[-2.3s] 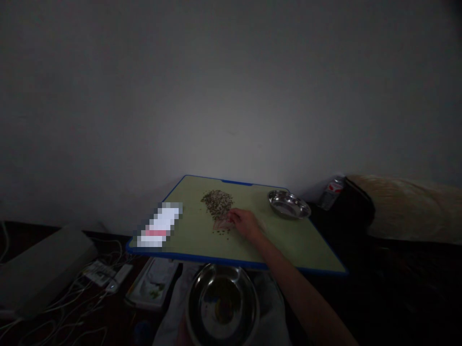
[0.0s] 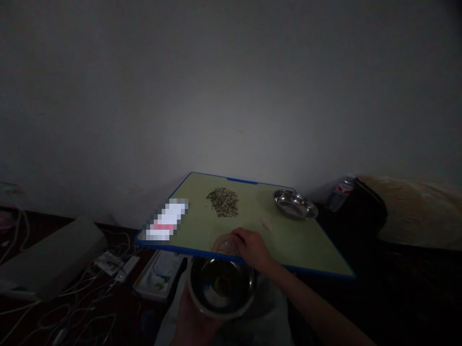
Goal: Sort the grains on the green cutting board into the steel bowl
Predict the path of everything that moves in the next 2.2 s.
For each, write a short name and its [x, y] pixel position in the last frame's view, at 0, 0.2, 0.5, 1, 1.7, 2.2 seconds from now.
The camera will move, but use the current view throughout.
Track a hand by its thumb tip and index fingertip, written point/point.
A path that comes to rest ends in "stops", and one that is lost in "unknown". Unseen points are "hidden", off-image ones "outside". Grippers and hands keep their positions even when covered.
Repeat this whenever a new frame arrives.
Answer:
deep round steel bowl: hidden [222, 286] [222, 288] [217, 300] [212, 300] [209, 300]
clear plastic protractor: [225, 245] [226, 246] [233, 230] [232, 234] [249, 218] [245, 216]
right hand: [234, 236]/[227, 240] [233, 236]/[227, 240] [239, 223]/[238, 231] [236, 225]/[237, 233] [256, 218]/[253, 220] [251, 216]/[249, 218]

